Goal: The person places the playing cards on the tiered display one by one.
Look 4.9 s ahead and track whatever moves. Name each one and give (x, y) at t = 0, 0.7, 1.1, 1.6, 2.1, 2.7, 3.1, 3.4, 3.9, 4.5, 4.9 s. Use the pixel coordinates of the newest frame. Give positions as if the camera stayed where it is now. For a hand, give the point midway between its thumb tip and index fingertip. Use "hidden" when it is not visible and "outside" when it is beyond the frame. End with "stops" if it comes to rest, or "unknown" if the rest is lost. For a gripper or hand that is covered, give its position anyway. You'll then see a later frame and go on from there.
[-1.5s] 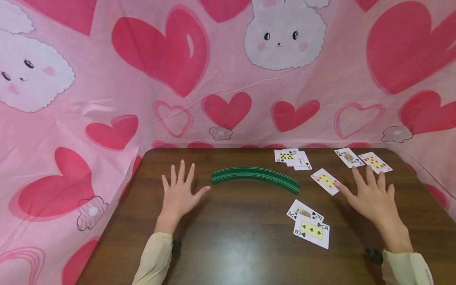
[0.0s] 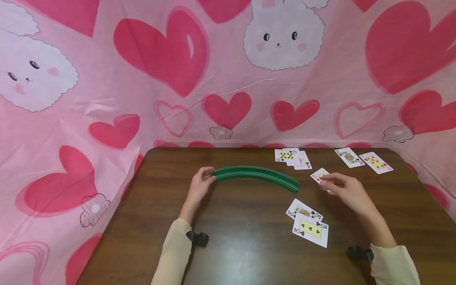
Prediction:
three of clubs playing card: (311, 230) (310, 230) (310, 228) (315, 222) (314, 213) (312, 187) (304, 168) (298, 162) (298, 159) (293, 150) (292, 147)
right hand: (323, 182) (301, 211) (303, 213) (306, 207) (310, 201) (319, 175) (313, 159) (307, 152) (307, 147) (304, 139) (304, 134)

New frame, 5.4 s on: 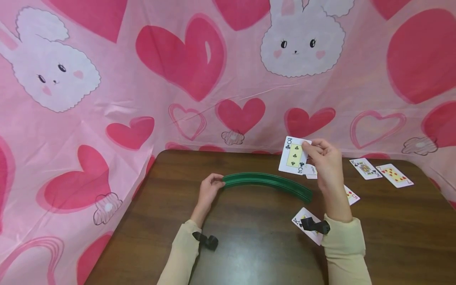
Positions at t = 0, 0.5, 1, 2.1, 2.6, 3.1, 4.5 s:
three of clubs playing card: (295, 156) (283, 154) (280, 152) (273, 153) (262, 153) (255, 155) (241, 163)
right hand: (306, 143) (296, 144) (294, 141) (284, 141) (275, 144) (266, 147) (251, 157)

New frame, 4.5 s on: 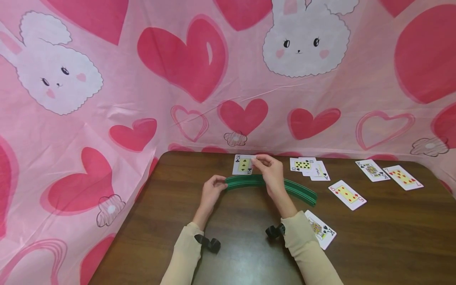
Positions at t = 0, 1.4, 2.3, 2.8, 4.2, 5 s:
three of clubs playing card: (244, 165) (237, 169) stops
right hand: (253, 158) (246, 163) (246, 163) (246, 164) (244, 166) (275, 166)

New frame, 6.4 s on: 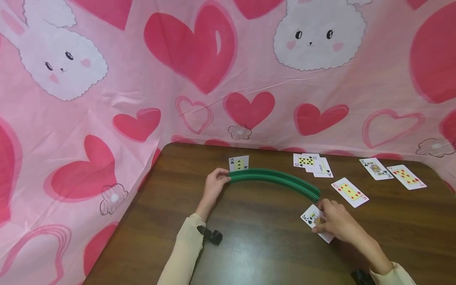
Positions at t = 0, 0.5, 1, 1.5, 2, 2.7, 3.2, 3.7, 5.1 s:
king of spades playing card: (318, 223) (319, 223) (319, 223) (323, 220) (348, 201) (348, 183) (332, 170) (316, 150) (285, 153)
right hand: (318, 222) (319, 222) (321, 221) (325, 218) (354, 192) (351, 179) (334, 165) (320, 146) (287, 147)

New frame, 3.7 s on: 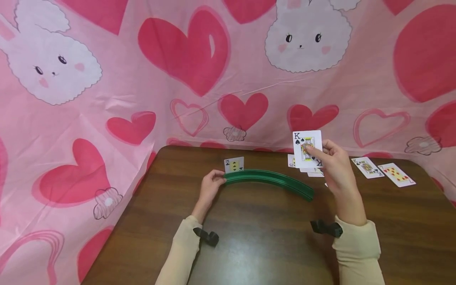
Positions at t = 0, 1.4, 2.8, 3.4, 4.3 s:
king of spades playing card: (308, 150) (278, 153) (257, 160) (250, 164) (245, 165)
right hand: (312, 146) (280, 147) (261, 157) (255, 160) (253, 163)

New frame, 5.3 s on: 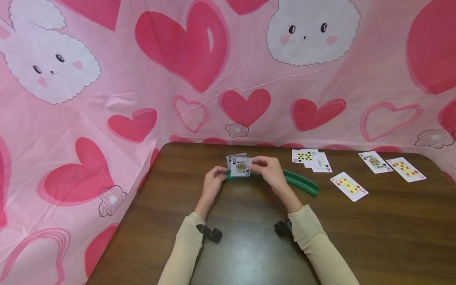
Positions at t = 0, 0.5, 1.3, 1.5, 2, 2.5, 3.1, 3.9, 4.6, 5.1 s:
right hand: (249, 164) (248, 163) (246, 166) (246, 166) (246, 166) (246, 166) (245, 165) (244, 168) (250, 166) (285, 158)

